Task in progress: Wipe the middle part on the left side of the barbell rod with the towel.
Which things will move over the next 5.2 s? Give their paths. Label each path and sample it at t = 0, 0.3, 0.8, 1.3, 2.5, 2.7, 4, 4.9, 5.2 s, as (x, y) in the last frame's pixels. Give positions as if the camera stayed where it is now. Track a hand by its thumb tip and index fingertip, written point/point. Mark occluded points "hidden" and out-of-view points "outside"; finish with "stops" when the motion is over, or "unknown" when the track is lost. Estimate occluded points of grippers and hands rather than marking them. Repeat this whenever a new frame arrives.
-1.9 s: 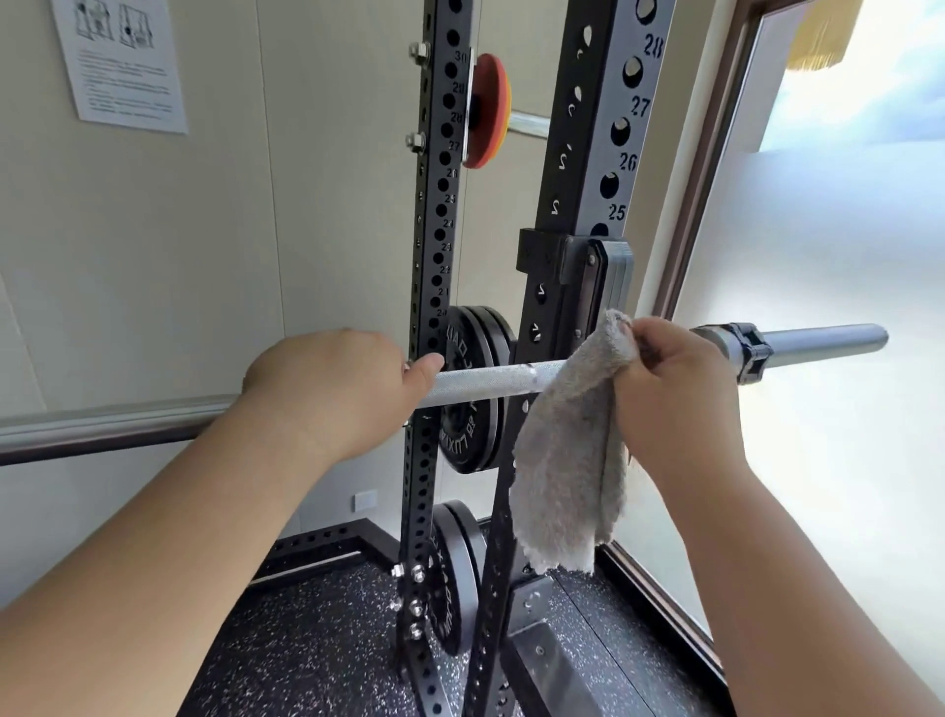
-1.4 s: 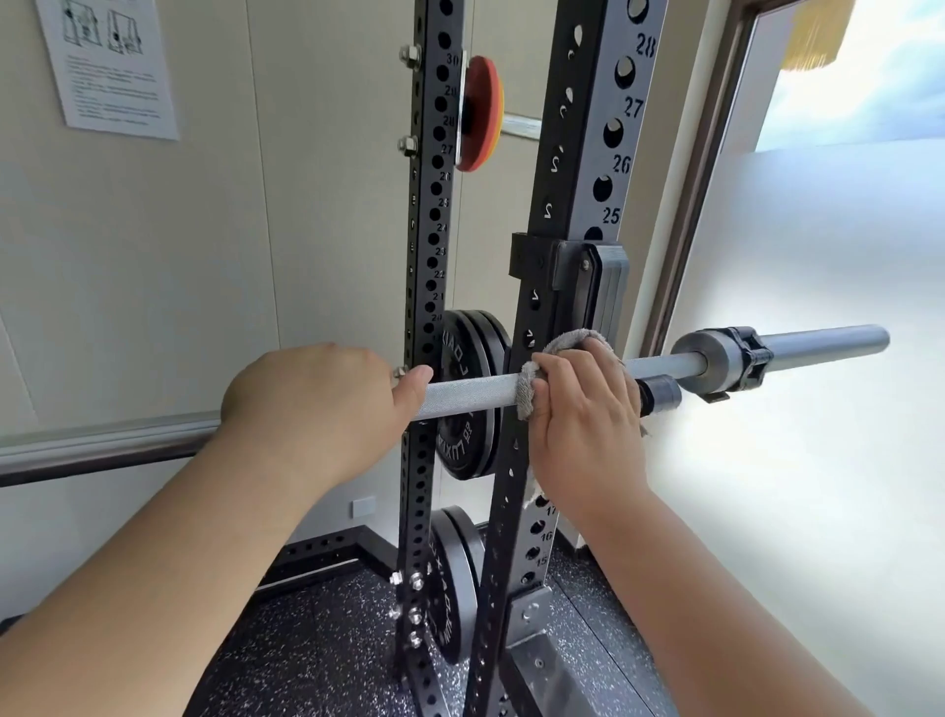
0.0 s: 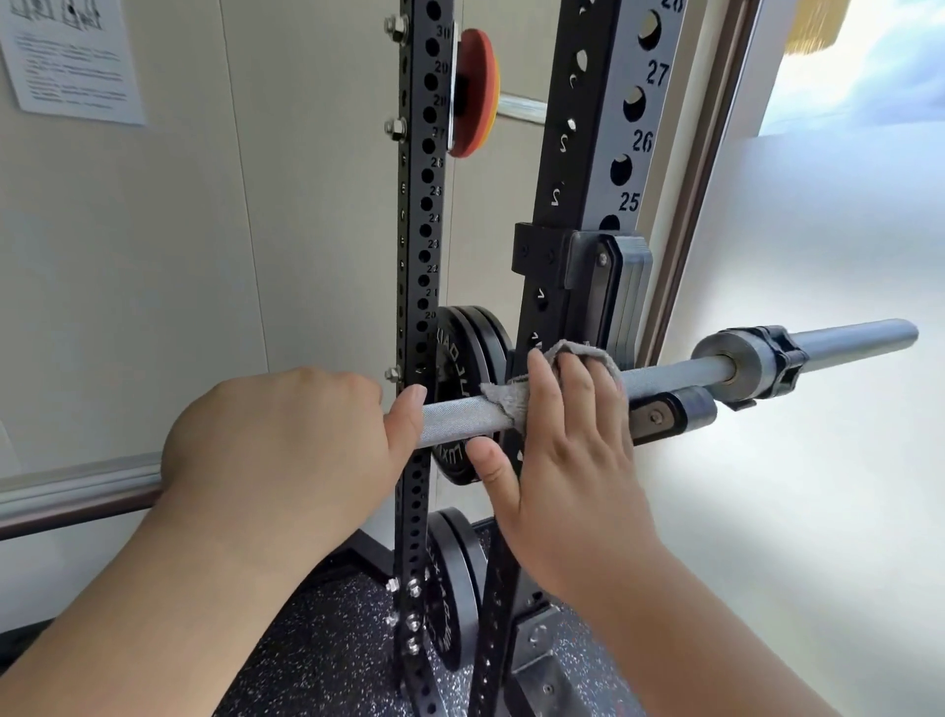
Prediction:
gray towel: (543, 381) (523, 397) (527, 399) (501, 428) (558, 490) (560, 493) (554, 520) (501, 515) (487, 509)
left hand: (412, 387)/(334, 450) (410, 387)/(332, 451) (406, 385)/(327, 447) (409, 387)/(330, 444) (396, 380)/(334, 427) (404, 402)/(333, 454) (380, 384)/(347, 453) (302, 383)/(234, 459) (295, 386)/(227, 461)
right hand: (481, 429)/(544, 362) (482, 448)/(531, 385) (500, 422)/(514, 385) (529, 367)/(520, 401) (533, 341)/(570, 406) (516, 375)/(547, 400) (528, 360)/(537, 404) (476, 371)/(491, 409) (468, 366)/(490, 413)

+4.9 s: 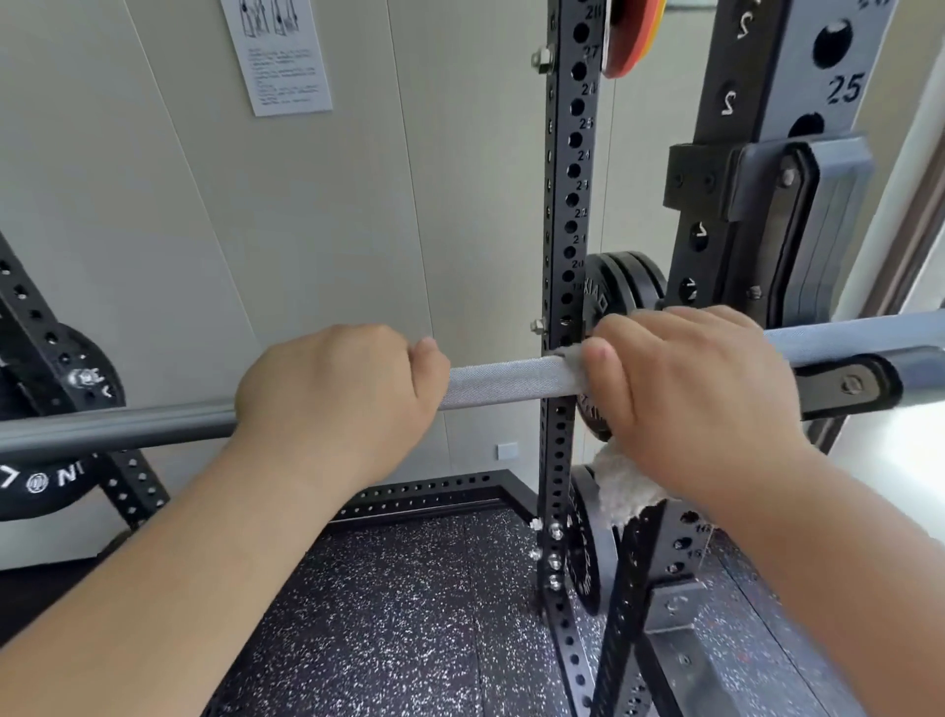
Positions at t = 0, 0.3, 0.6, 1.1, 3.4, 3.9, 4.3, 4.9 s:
gray towel: (620, 473) (604, 465) (602, 481) (576, 479) (474, 448) (453, 457) (442, 463) (441, 467)
left hand: (429, 330)/(381, 392) (423, 333)/(376, 394) (415, 342)/(377, 406) (409, 347)/(382, 401) (333, 338)/(284, 405) unknown
right hand: (598, 321)/(620, 363) (589, 315)/(617, 367) (575, 319)/(601, 372) (557, 310)/(577, 374) (388, 359)/(447, 398) (338, 378)/(419, 406) (346, 387)/(432, 407) (360, 348)/(465, 402)

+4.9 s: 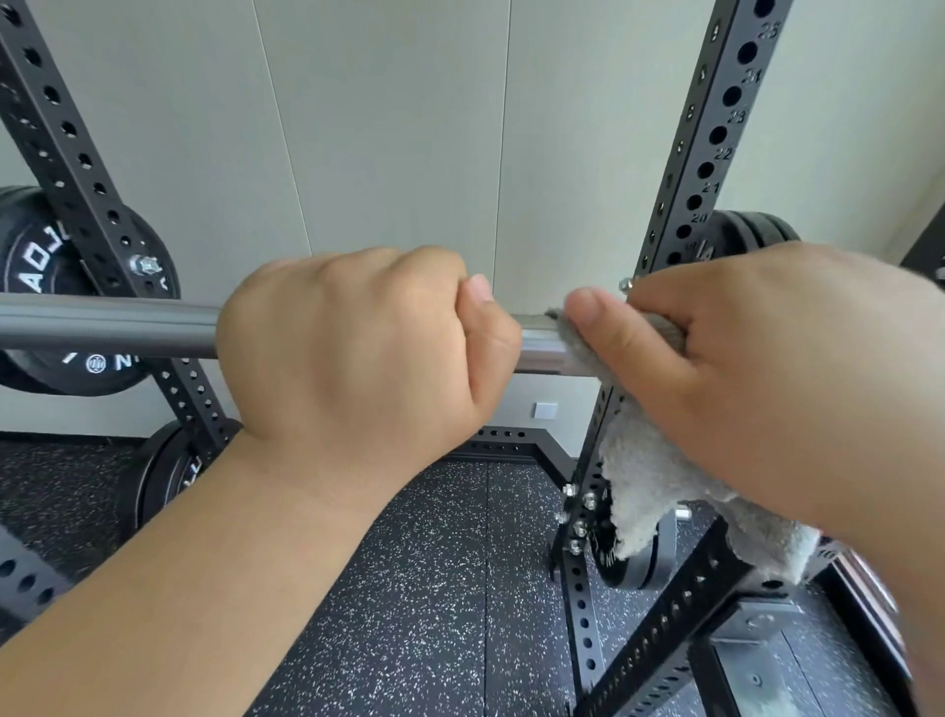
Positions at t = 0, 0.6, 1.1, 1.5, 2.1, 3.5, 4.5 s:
gray towel: (664, 466) (675, 471) (728, 464) (718, 462) (594, 492) (596, 469) (675, 457)
left hand: (449, 273)/(410, 329) (484, 289)/(421, 348) (476, 262)/(417, 342) (466, 273)/(428, 343) (470, 268)/(441, 333) (502, 231)/(482, 305) (521, 230)/(461, 323)
right hand: (573, 271)/(692, 375) (597, 276)/(679, 370) (598, 295)/(612, 373) (612, 295)/(659, 381) (553, 276)/(618, 352) (597, 279)/(644, 351) (650, 311)/(720, 372)

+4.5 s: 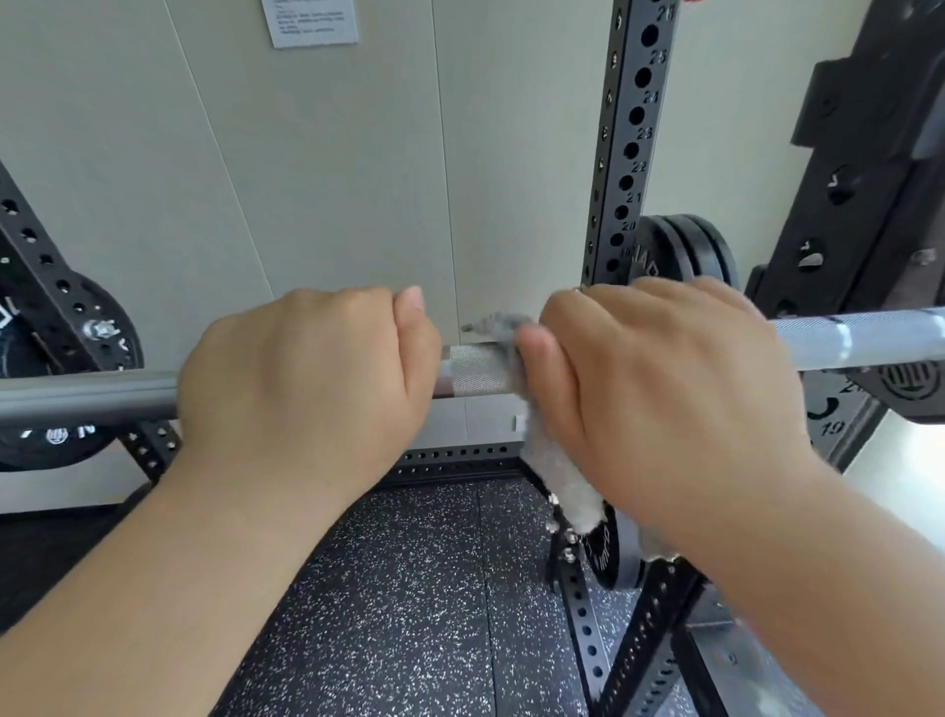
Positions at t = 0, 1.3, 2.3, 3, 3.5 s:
gray towel: (558, 458) (530, 491) (539, 471) (539, 474) (530, 487)
left hand: (395, 277)/(352, 363) (238, 321)/(226, 389) (385, 310)/(358, 377) (385, 309)/(373, 368) (381, 305)/(374, 365)
right hand: (523, 332)/(588, 379) (498, 297)/(559, 374) (513, 272)/(584, 346) (487, 296)/(575, 371) (522, 353)/(549, 387)

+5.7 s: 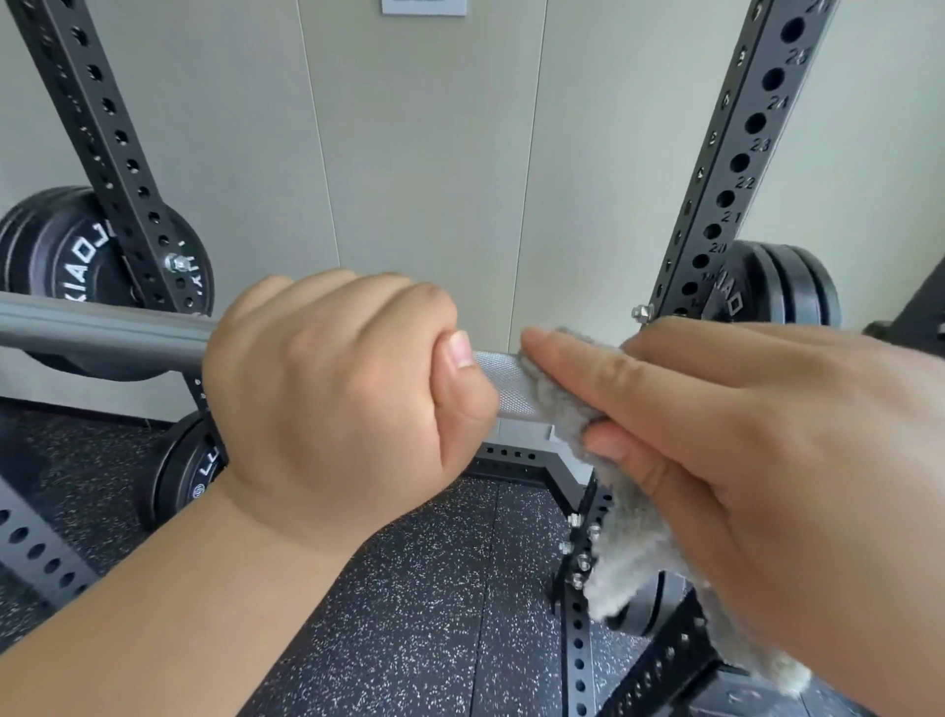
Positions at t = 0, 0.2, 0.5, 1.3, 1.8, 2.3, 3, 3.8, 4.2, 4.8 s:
gray towel: hidden hidden (629, 533) (668, 576) (749, 617) (753, 594) (728, 601) (618, 592) (645, 592) (659, 629)

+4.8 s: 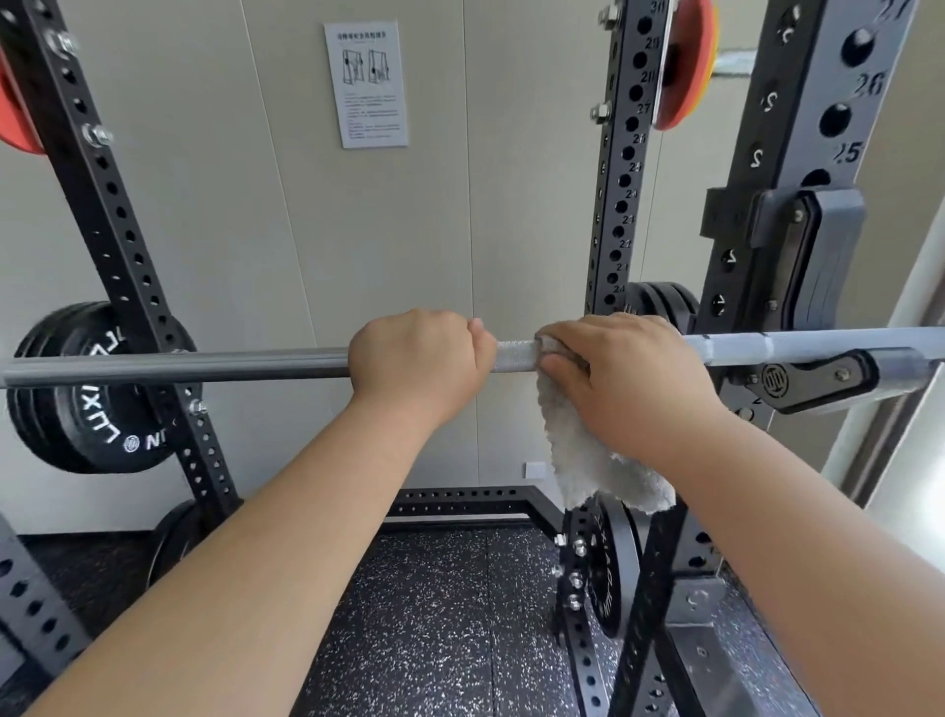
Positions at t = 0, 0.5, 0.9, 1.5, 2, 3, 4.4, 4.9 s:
gray towel: (588, 446) (573, 432) (565, 438) (471, 458) (439, 464) (373, 416) (348, 434) (274, 430)
left hand: (470, 312)/(444, 355) (469, 311)/(446, 353) (469, 310)/(441, 354) (330, 303)/(309, 358) (320, 310)/(310, 357) (228, 335)/(159, 375) (167, 372)/(109, 380) (165, 328)/(107, 369)
right hand: (544, 350)/(551, 363) (525, 331)/(553, 360) (561, 311)/(580, 351) (459, 333)/(483, 359) (410, 365)/(423, 359) (391, 397)/(380, 373) (301, 330)/(390, 365) (208, 348)/(305, 364)

